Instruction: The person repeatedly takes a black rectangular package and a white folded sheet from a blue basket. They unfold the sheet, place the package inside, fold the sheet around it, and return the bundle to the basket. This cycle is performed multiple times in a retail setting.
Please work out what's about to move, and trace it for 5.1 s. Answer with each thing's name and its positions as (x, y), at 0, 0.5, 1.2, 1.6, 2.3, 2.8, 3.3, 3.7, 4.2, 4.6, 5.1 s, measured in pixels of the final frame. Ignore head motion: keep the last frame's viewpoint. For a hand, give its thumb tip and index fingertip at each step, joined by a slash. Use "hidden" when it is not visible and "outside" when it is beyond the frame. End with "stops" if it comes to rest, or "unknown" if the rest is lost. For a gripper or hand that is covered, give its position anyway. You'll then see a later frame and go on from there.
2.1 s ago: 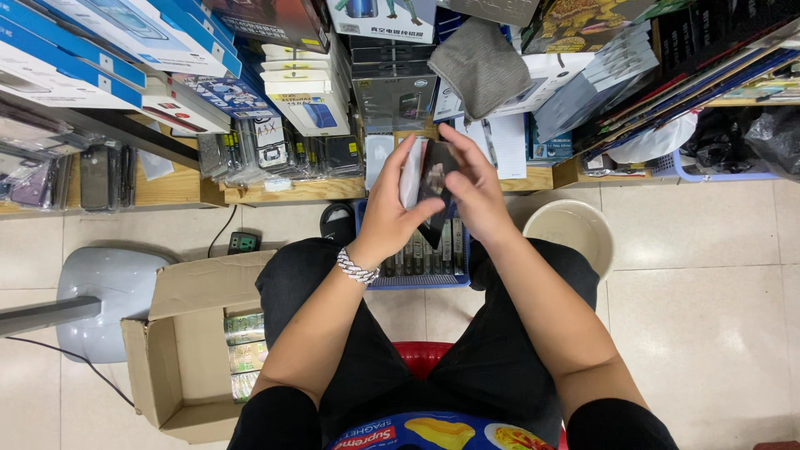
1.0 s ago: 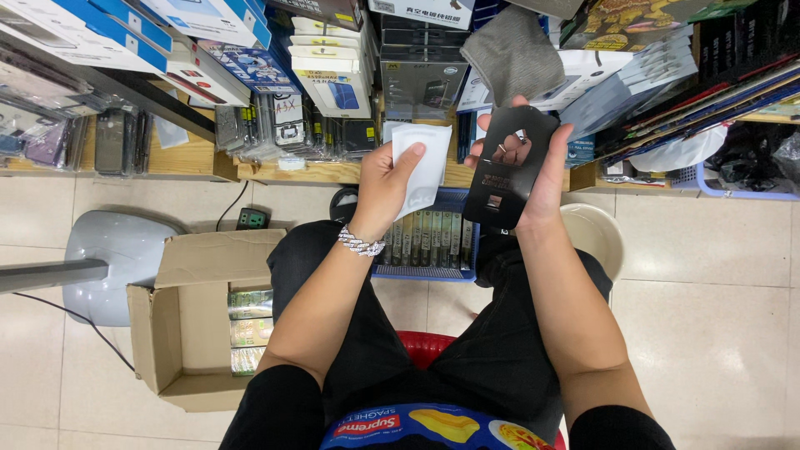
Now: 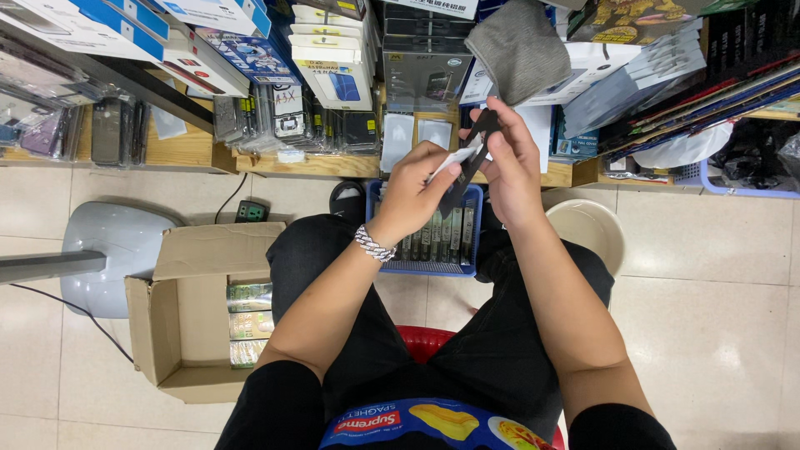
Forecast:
black glass screen protector: (470, 159) (469, 160) (508, 174) (541, 154) (535, 166) (537, 164) (533, 160) (540, 157) (529, 162) (527, 164) (536, 161)
white paper sleeve: (455, 159) (452, 188) (457, 195) (451, 168) (448, 189) (450, 198) (459, 216) (452, 214) (453, 222) stops
left hand: (456, 167)/(465, 158) (471, 185)/(478, 156) (456, 180)/(481, 179) (444, 169)/(440, 181) (441, 188)/(461, 154) (457, 190)/(457, 190) (470, 216)/(470, 213) (465, 201)/(467, 206) (468, 216)/(471, 211) (471, 224)/(475, 208) (470, 221)/(478, 200)
right hand: (495, 140)/(492, 108) (500, 138)/(502, 114) (576, 146)/(519, 110) (609, 139)/(564, 94) (599, 129)/(534, 109) (604, 130)/(542, 105) (603, 133)/(546, 99) (609, 128)/(552, 97) (594, 133)/(539, 100) (590, 137)/(531, 103) (605, 129)/(544, 100)

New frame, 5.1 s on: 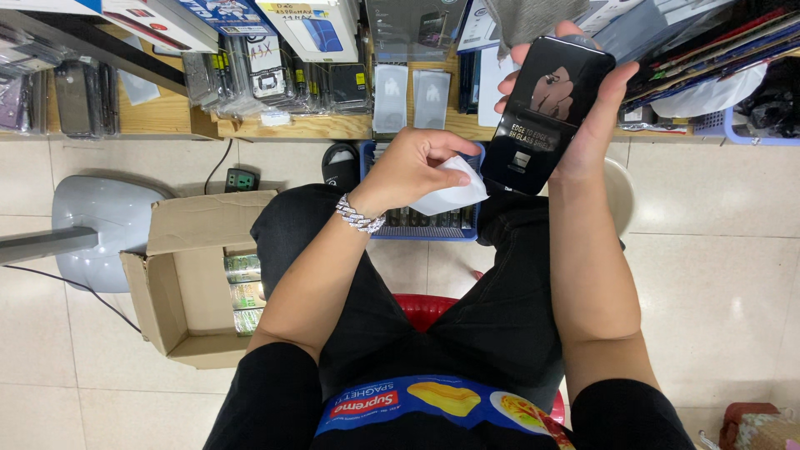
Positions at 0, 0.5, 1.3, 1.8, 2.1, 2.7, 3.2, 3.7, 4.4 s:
black glass screen protector: (548, 116) (545, 117) (538, 117) (535, 119) (524, 112) (514, 111) hidden hidden hidden
white paper sleeve: (451, 190) (451, 190) (453, 202) (453, 201) (471, 201) (469, 174) hidden hidden hidden
left hand: (471, 186)/(480, 162) (471, 187)/(481, 159) (477, 189)/(489, 155) (477, 189)/(487, 160) (485, 190)/(490, 175) (461, 141)/(472, 97) (387, 91)/(372, 70) unknown
right hand: (634, 74)/(559, 38) (632, 77)/(558, 37) (619, 68)/(548, 36) (613, 70)/(541, 41) (604, 73)/(550, 25) (584, 74)/(538, 41) (495, 94)/(479, 85) (421, 177)/(423, 194) (361, 276)/(362, 266)

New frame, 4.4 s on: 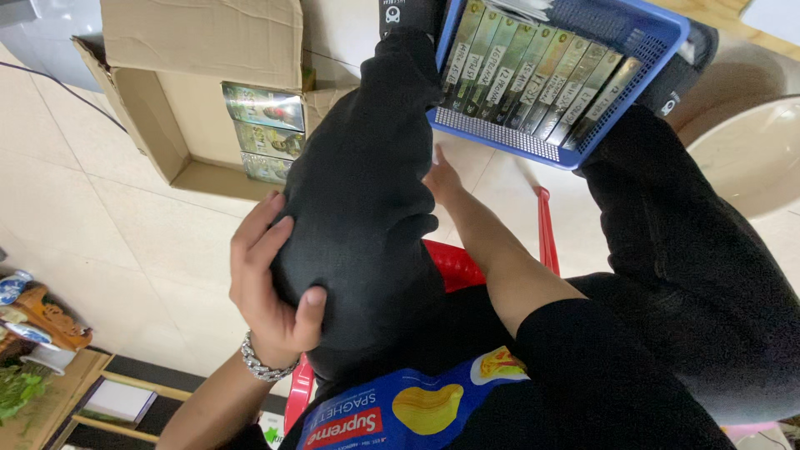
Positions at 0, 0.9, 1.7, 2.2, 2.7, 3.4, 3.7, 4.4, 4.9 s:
white paper sleeve: hidden hidden outside (663, 355) (630, 406) (727, 430) (700, 328) (691, 299) (703, 337)
left hand: (321, 302)/(287, 229) (312, 296)/(281, 217) outside (715, 303)/outside (787, 394)/outside outside (684, 382)/(752, 298) (652, 332)/(714, 290) (765, 333)/(732, 311)
right hand: (404, 174)/(407, 156) (446, 163)/(443, 163) outside outside outside outside unknown

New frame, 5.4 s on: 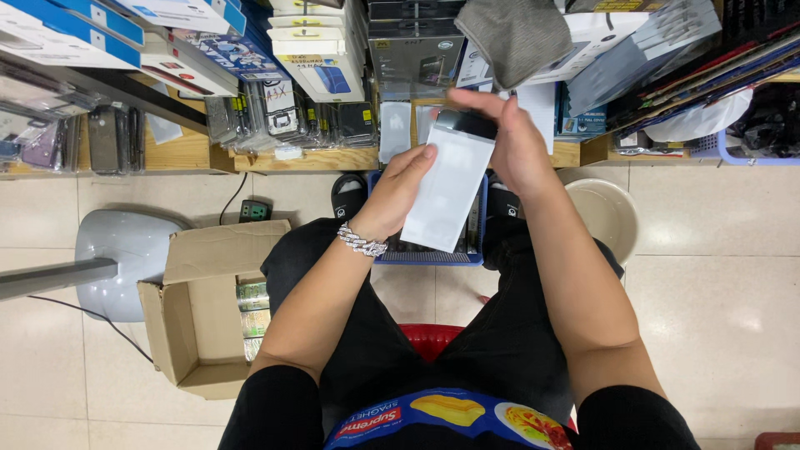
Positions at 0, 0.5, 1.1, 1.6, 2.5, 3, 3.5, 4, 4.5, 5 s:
white paper sleeve: (448, 188) (429, 183) (428, 118) (441, 123) (432, 115) (443, 120) (435, 125) (429, 114) (414, 135) (389, 138)
left hand: (440, 153)/(461, 152) (424, 146)/(443, 143) (390, 124)/(377, 106) (437, 132)/(404, 116) (397, 115)/(394, 103) (416, 130)/(414, 120) (426, 137)/(398, 121) (394, 121)/(391, 109) (368, 120)/(362, 95) (468, 203)/(469, 188)
right hand: (517, 100)/(459, 99) (445, 158)/(442, 130) (461, 128)/(471, 127) (445, 132)/(493, 107) (462, 123)/(490, 97) (459, 129)/(481, 117) (441, 135)/(475, 126) (468, 120)/(474, 121) (440, 156)/(433, 136) (403, 152)/(398, 140)

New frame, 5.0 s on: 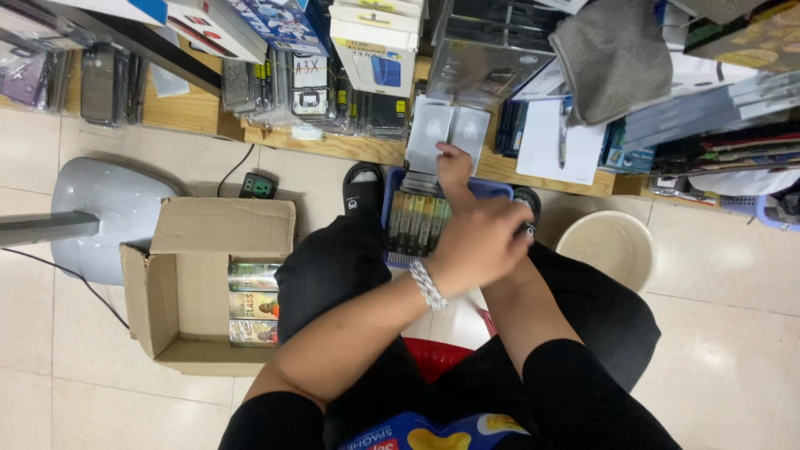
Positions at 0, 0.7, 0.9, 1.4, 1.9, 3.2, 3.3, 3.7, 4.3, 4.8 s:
white paper sleeve: (469, 134) (469, 134) (468, 135) (469, 134) (529, 116) (532, 224) (534, 232) (533, 248) (499, 214) (497, 176)
black glass screen protector: hidden hidden hidden hidden hidden (605, 170) (607, 175) (684, 149) (535, 214) (515, 200)
left hand: (524, 238)/(527, 222) (539, 286)/(522, 287) (544, 282)/(525, 285) (553, 268)/(531, 270) (466, 111)/(465, 87) (537, 199)/(593, 242) (535, 202)/(595, 252) (540, 240)/(589, 262) (502, 184)/(571, 212) (493, 175)/(551, 187)
right hand: (438, 151)/(435, 137) (455, 152)/(494, 148) (464, 151)/(497, 153) (469, 147)/(476, 155) (536, 178)/(530, 182) (661, 205)/(590, 132) (669, 208)/(599, 137) outside/(776, 82) (618, 161)/(575, 142) (573, 219)/(587, 138)

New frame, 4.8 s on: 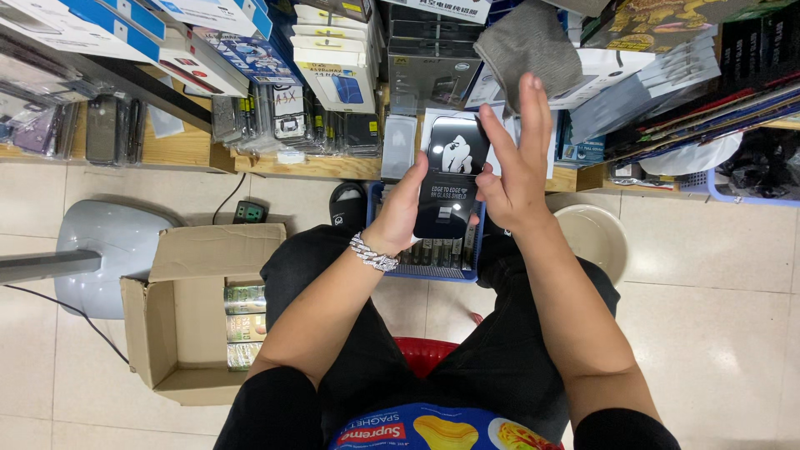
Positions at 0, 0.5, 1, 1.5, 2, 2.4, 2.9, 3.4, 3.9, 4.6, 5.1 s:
white paper sleeve: (444, 170) (404, 145) (434, 164) (419, 152) (437, 168) (451, 182) (441, 170) (434, 163) (392, 141) (385, 139) (409, 150)
black glass screen protector: (449, 179) (408, 146) (439, 177) (421, 155) (442, 180) (458, 197) (446, 183) (435, 174) (392, 146) (386, 135) (414, 146)
left hand: (425, 158)/(479, 167) (372, 124)/(437, 127) (414, 147)/(465, 154) (397, 124)/(450, 141) (411, 145)/(461, 152) (442, 171)/(479, 200) (420, 162)/(471, 170) (410, 146)/(453, 147) (358, 123)/(424, 124) (343, 115)/(404, 102) (377, 120)/(423, 107)
right hand: (485, 180)/(485, 115) (412, 265)/(385, 211) (458, 232)/(430, 171) (421, 281)/(392, 221) (437, 244)/(411, 192) (486, 208)/(473, 140) (483, 190)/(488, 121) (471, 216)/(471, 134) (448, 245)/(421, 179) (439, 259)/(421, 195) (425, 276)/(405, 222)

